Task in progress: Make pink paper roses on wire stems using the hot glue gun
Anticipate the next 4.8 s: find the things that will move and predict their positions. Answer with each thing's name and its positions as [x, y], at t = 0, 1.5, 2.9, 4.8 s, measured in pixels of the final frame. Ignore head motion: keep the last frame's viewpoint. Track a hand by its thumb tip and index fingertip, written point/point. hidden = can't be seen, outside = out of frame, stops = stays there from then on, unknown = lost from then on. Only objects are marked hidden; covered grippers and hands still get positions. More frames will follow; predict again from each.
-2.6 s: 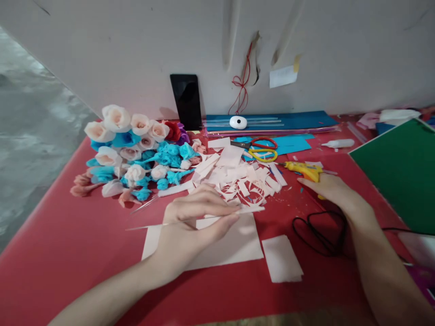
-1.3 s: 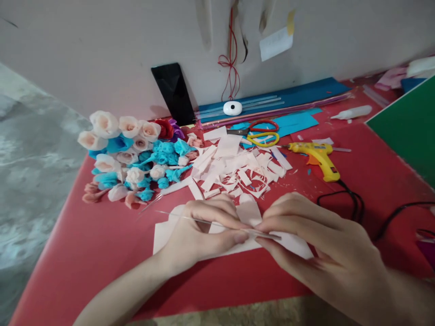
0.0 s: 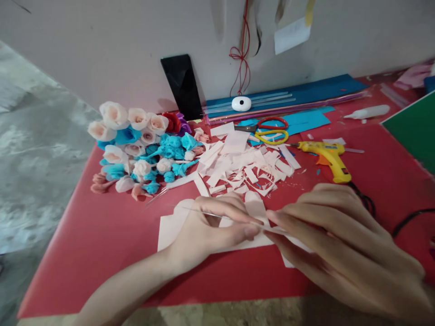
left hand: [259, 231]/[267, 227] [256, 225]/[259, 223] [256, 226]/[253, 231] [255, 223]/[249, 229]
right hand: [278, 229]/[270, 226] [273, 223]/[266, 224] [274, 222]/[264, 217] [281, 231]/[266, 210]

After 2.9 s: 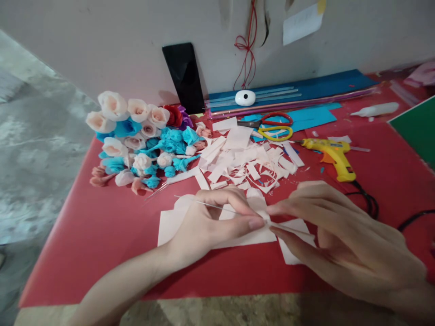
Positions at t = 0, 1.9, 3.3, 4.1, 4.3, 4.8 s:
wire stem with pink paper-wrapped tip: [245, 216] [248, 215] [262, 216] [261, 212] [272, 198] [289, 191]
left hand: [262, 223]/[258, 228] [261, 220]/[255, 226] [260, 212]/[266, 203] [254, 203]/[254, 195] [250, 193]/[254, 187] [255, 201]/[261, 201]
right hand: [280, 219]/[271, 214] [287, 229]/[273, 207] [263, 218]/[259, 219] [259, 211]/[261, 216] [271, 199]/[272, 204] [289, 192]/[286, 195]

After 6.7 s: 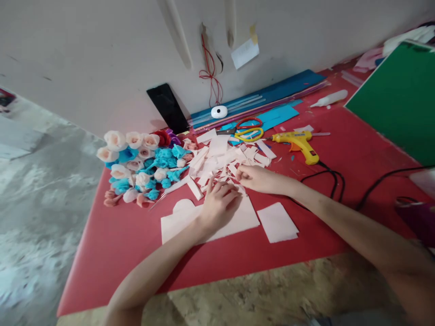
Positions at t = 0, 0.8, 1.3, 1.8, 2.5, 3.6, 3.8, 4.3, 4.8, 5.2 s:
small pink paper petal: hidden hidden [239, 191] [235, 187] [236, 187] [236, 213] [236, 213] [236, 214] [235, 217] [236, 212]
left hand: [239, 196]/[241, 197] [239, 197]/[240, 198] [232, 192]/[235, 191] [233, 189]/[233, 193] [232, 190]/[230, 189] [233, 211]/[238, 216] [233, 212]/[239, 214] [233, 211]/[239, 215] [231, 210]/[239, 214] [231, 208]/[235, 213]
right hand: [233, 180]/[234, 180] [233, 190]/[233, 185] [236, 188]/[237, 186] [238, 191]/[239, 189] [240, 190]/[242, 188] [237, 187]/[239, 186] [236, 189]/[239, 188] [238, 187]/[241, 183] [239, 191]/[240, 186] [235, 190]/[237, 184]

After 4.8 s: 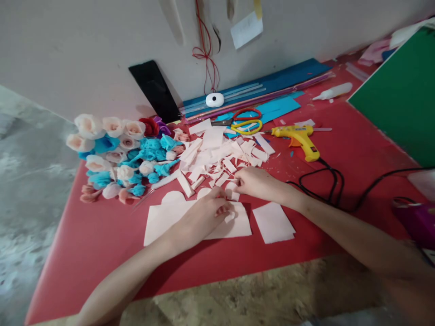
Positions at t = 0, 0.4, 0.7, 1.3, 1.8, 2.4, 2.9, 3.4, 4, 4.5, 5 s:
wire stem with pink paper-wrapped tip: [237, 180] [235, 176] [235, 183] [234, 182] [235, 179] [227, 199] [224, 205] [222, 206] [217, 204] stops
small pink paper petal: [230, 216] [230, 212] [245, 236] [251, 240] [242, 238] [205, 190] [205, 200] [208, 203] [203, 200] stops
left hand: [225, 209]/[233, 214] [225, 207]/[229, 212] [238, 231]/[244, 237] [248, 237]/[250, 241] [242, 232]/[241, 236] [202, 189]/[198, 192] [209, 203]/[205, 197] [216, 210]/[218, 207] [208, 205]/[202, 202] [209, 205]/[200, 202] [209, 202]/[198, 197]
right hand: [234, 188]/[236, 182] [230, 187]/[233, 181] [232, 190]/[236, 185] [231, 193]/[234, 188] [231, 190]/[235, 184] [221, 207]/[228, 230] [217, 211]/[228, 236] [216, 213]/[231, 236] [220, 210]/[224, 229] [217, 207]/[216, 218] [218, 204]/[219, 219]

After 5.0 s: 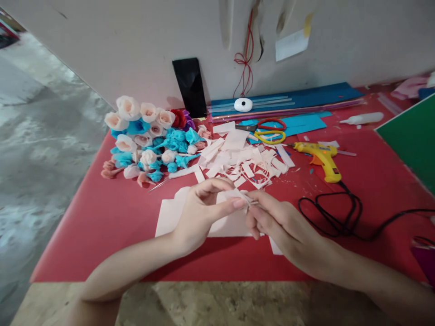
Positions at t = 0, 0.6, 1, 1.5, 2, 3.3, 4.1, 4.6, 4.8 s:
left hand: [242, 201]/[232, 195] [244, 202]/[235, 197] [244, 201]/[236, 195] [246, 204]/[250, 203] [243, 203]/[248, 204] [246, 207]/[247, 207] [244, 201]/[245, 202] [246, 206]/[246, 208] [245, 206]/[247, 207]
right hand: [249, 205]/[245, 219] [249, 205]/[252, 224] [249, 205]/[254, 228] [252, 207]/[257, 232] [250, 208]/[249, 223] [256, 207]/[254, 209] [271, 164]/[270, 166] [271, 194]/[276, 209] [285, 201]/[290, 218]

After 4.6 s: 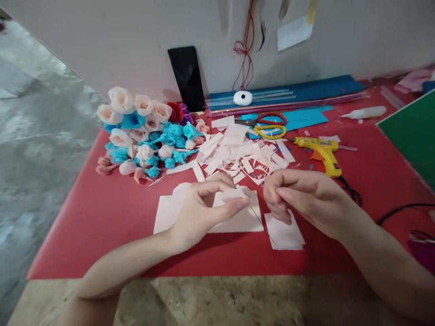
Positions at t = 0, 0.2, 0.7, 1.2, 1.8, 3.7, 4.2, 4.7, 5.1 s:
wire stem with pink paper-wrapped tip: [249, 204] [249, 204] [249, 205] [249, 206] [249, 206] [266, 259] [269, 269] [270, 271] [261, 241]
small pink paper petal: [232, 195] [233, 195] [233, 196] [233, 196] [233, 197] [255, 271] [255, 280] [256, 281] [245, 252]
right hand: [273, 190]/[278, 205] [288, 197]/[293, 214] [275, 205]/[287, 204] [266, 196]/[262, 195] [285, 207]/[288, 215] [276, 225]/[279, 238] [277, 236]/[270, 238] [269, 241]/[264, 237] [272, 212]/[263, 215]

